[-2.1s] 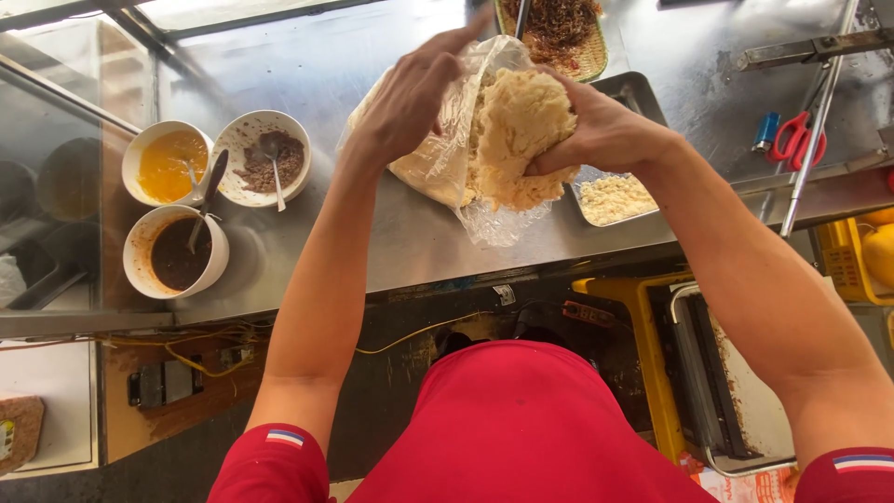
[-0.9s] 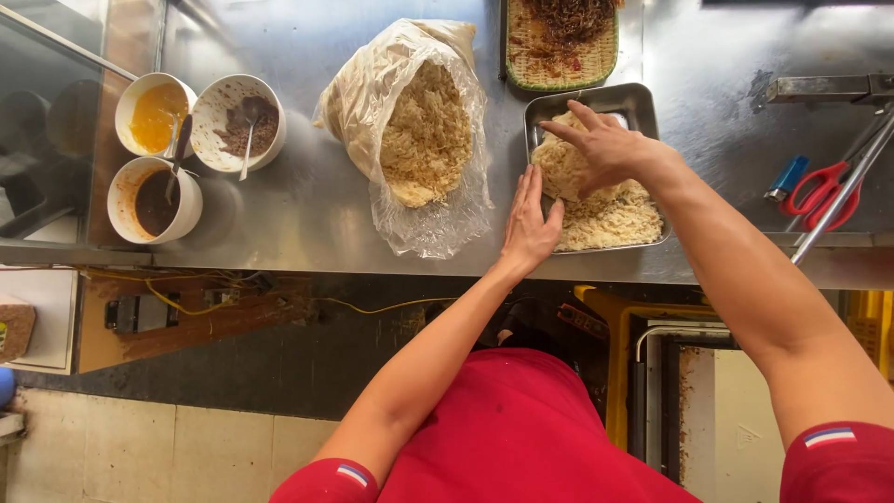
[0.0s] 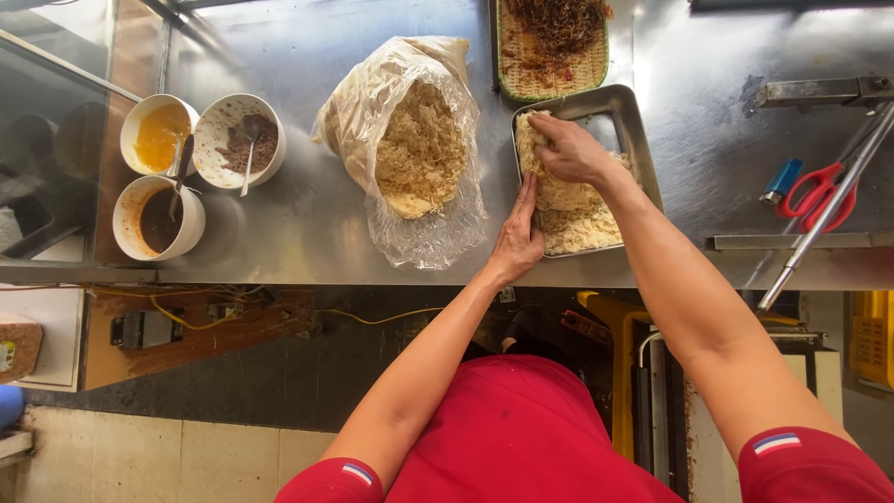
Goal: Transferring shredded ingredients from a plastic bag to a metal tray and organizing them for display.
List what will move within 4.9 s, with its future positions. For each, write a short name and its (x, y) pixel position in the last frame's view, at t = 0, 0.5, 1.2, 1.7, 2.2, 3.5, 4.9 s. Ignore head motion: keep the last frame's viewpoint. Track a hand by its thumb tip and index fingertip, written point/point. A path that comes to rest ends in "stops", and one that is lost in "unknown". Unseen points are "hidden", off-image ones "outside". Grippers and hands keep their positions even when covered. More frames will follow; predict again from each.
clear plastic bag of shredded floss: (408, 140) (408, 140) (408, 140) (388, 129) (397, 127) (402, 119) (451, 131)
clump of pale shredded floss: (548, 161) (545, 162) (518, 174) stops
left hand: (532, 235)/(530, 172) (537, 226)/(522, 173) (543, 242)/(517, 187) (366, 145)/(359, 133) (354, 153)/(349, 135) (360, 159)/(358, 129) (475, 58)/(460, 66)
right hand: (535, 146)/(535, 113) (593, 172)/(598, 159) (595, 165)/(598, 148) (388, 123)/(391, 92) (389, 136)/(391, 130) (411, 170)/(442, 171) (450, 127)/(461, 99)

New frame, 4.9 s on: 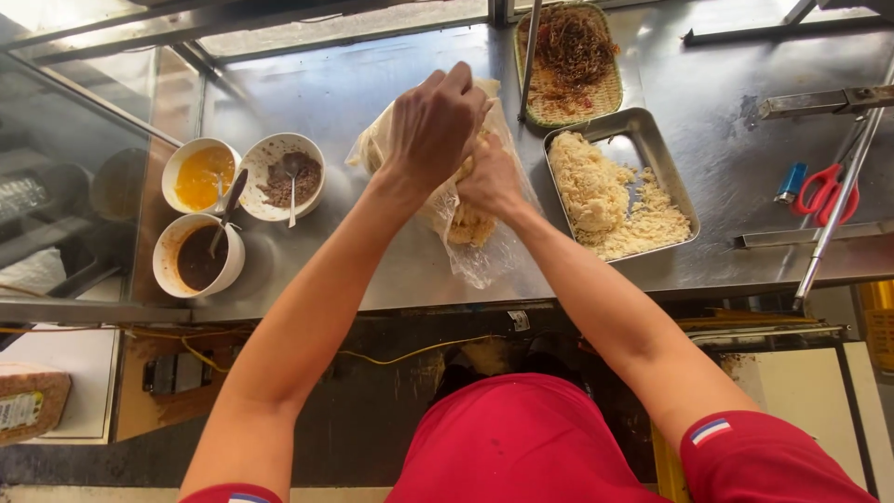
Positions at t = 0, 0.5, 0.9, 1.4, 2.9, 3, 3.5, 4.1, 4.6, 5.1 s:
clear plastic bag of shredded floss: (454, 175) (433, 163) (430, 166) (436, 167) (395, 164) stops
clump of pale shredded floss: (472, 203) (471, 189) (480, 184) (491, 165) (571, 159) (559, 167) (563, 182) (577, 168) (579, 166) (563, 154)
left hand: (477, 108)/(464, 115) (431, 131)/(455, 113) (429, 166)/(461, 124) (415, 155)/(496, 102) (458, 169)/(442, 133) (509, 192)/(500, 159) (539, 184)/(541, 162) (546, 173)/(554, 150) (561, 171)/(559, 147) (553, 149)/(548, 134)
right hand: (453, 172)/(461, 149) (458, 159)/(454, 155) (474, 151)/(465, 152) (486, 130)/(475, 127) (578, 141)/(567, 139) (568, 154)/(569, 143) (550, 174)/(583, 147) (583, 165)/(602, 141) (598, 193)/(600, 175) (573, 132)/(573, 126)

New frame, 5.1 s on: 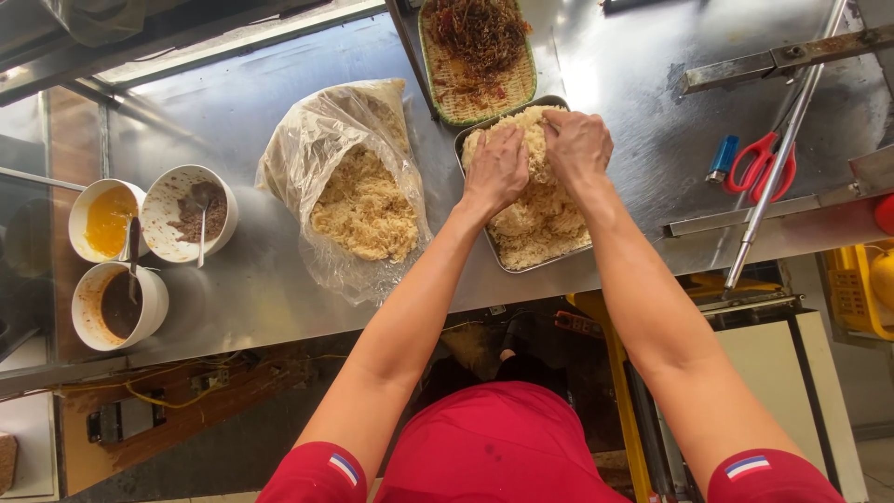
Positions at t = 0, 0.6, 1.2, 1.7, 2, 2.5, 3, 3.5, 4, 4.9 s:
clear plastic bag of shredded floss: (349, 182) (349, 182) (349, 182) (349, 182) (349, 182) (349, 182) (349, 182) (349, 182) (373, 215) (365, 204)
left hand: (526, 148)/(520, 128) (532, 151)/(529, 120) (535, 192)/(532, 156) (547, 193)/(547, 158) (482, 238)/(472, 206) (164, 478)/(164, 407) outside/(29, 429) (308, 287)/(330, 274) (331, 268)/(373, 244) (334, 252)/(390, 228)
right hand: (548, 126)/(547, 117) (553, 132)/(548, 120) (574, 175)/(567, 163) (568, 152)/(563, 133) (613, 156)/(612, 135) (417, 243)/(407, 222) (329, 214)/(332, 176) (341, 193)/(348, 160) (360, 197)/(363, 173) (372, 249)/(389, 202)

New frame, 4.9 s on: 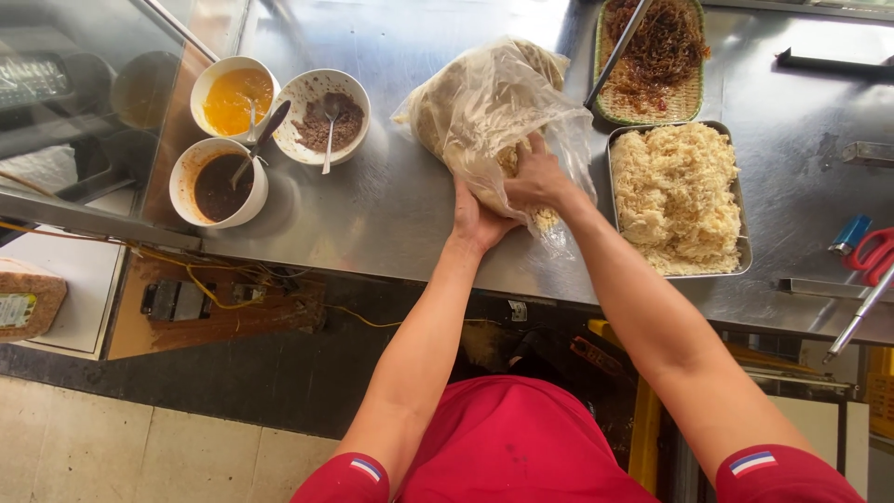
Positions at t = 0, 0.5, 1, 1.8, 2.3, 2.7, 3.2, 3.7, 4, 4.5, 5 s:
clear plastic bag of shredded floss: (496, 126) (500, 122) (497, 112) (499, 111) (510, 98) (506, 85) (513, 66) (511, 75) (501, 82) (488, 90) (488, 90)
clump of pale shredded floss: hidden hidden hidden hidden (545, 127) (556, 109) (564, 86) (584, 80) (598, 53) (731, 142) (659, 186)
left hand: (453, 164)/(508, 159) (452, 161)/(505, 150) (473, 158)/(519, 148) (442, 159)/(503, 148) (456, 159)/(485, 159) (476, 131)/(450, 109) (520, 142)/(537, 86) (532, 167)/(495, 50) (530, 164)/(486, 48) (512, 172)/(502, 125) (620, 213)/(607, 173)
right hand: (489, 174)/(513, 133) (508, 130)/(505, 123) (481, 173)/(502, 120) (492, 166)/(502, 116) (522, 133)/(532, 110) (535, 99)/(539, 80) (545, 75)/(551, 57) (569, 68)/(573, 30) (585, 37)/outside (706, 130)/(735, 98) (629, 215)/(656, 173)

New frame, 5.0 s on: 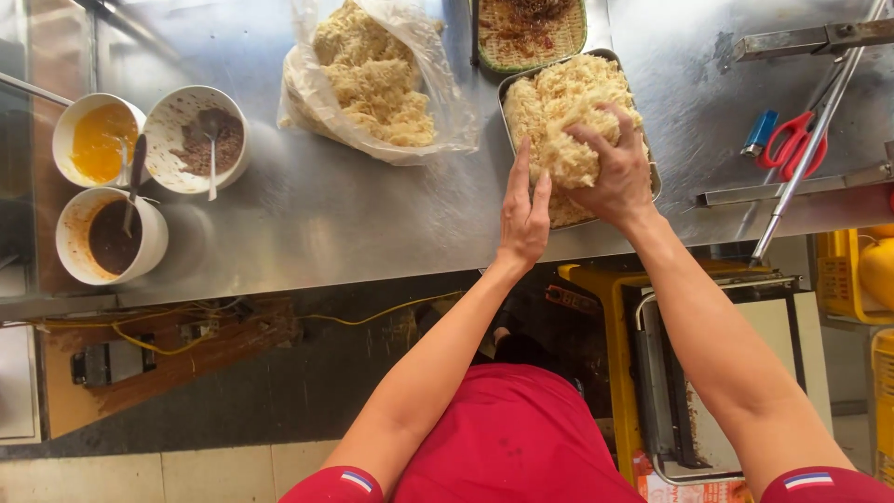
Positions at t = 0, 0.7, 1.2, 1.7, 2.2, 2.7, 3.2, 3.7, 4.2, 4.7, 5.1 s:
clear plastic bag of shredded floss: (370, 81) (370, 81) (370, 81) (370, 81) (370, 81) (370, 81) (370, 81) (450, 89) (450, 97) (416, 106) (431, 113)
clump of pale shredded floss: (580, 140) (596, 172) hidden hidden hidden hidden hidden hidden hidden hidden hidden
left hand: (544, 176)/(525, 138) (558, 183)/(539, 145) (568, 190)/(542, 153) (580, 161)/(561, 124) (595, 163)/(570, 124) (540, 148)/(521, 118) (426, 152)/(379, 149) (450, 174)/(443, 150) (433, 189)/(423, 158) (369, 182)/(375, 161) (350, 186)/(355, 170)
right hand: (559, 175)/(573, 128) (578, 179)/(567, 111) (578, 133)/(559, 111) (596, 105)/(574, 106) (603, 107)/(608, 89) (587, 112)/(581, 83) (674, 35)/(660, 12) (409, 104)/(397, 82) (389, 156)/(380, 137) (416, 151)/(410, 136) (420, 112)/(423, 103)

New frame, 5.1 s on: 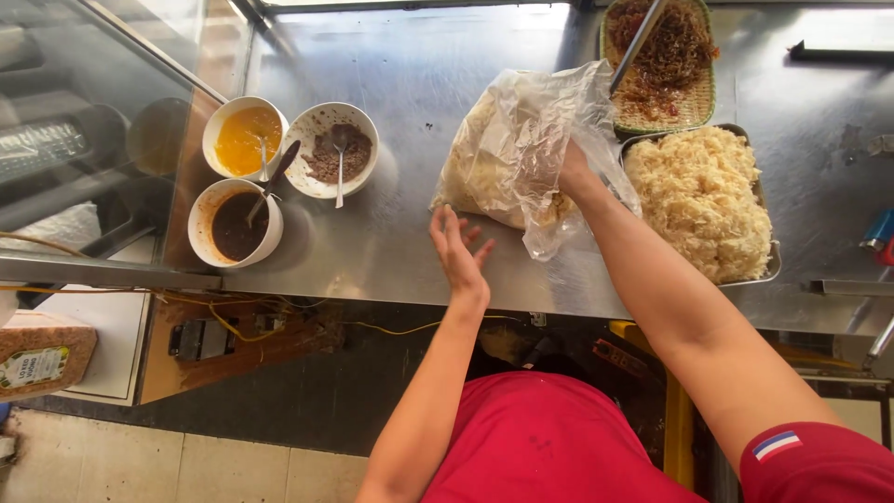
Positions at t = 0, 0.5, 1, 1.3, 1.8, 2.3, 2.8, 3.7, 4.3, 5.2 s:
clear plastic bag of shredded floss: (520, 156) (537, 168) (548, 183) (540, 208) (543, 201) (545, 204) (535, 193) (531, 184) (569, 154) (605, 234)
clump of pale shredded floss: hidden hidden hidden hidden hidden hidden hidden (539, 203) (578, 127) (592, 140)
left hand: (455, 215)/(454, 202) (500, 220)/(529, 194) (493, 245)/(531, 231) (490, 250)/(531, 225) (490, 239)/(527, 220) (492, 243)/(531, 227) (486, 232)/(522, 220) (492, 215)/(525, 204) (527, 186)/(499, 165) (523, 208)/(592, 68)
right hand: (514, 155)/(518, 148) (515, 208)/(523, 189) (526, 233)/(528, 210) (542, 255)/(536, 245) (533, 238)/(506, 199) (528, 236)/(525, 205) (519, 230)/(502, 195) (526, 214)/(530, 215) (556, 152)/(574, 101) (570, 177)/(610, 84)

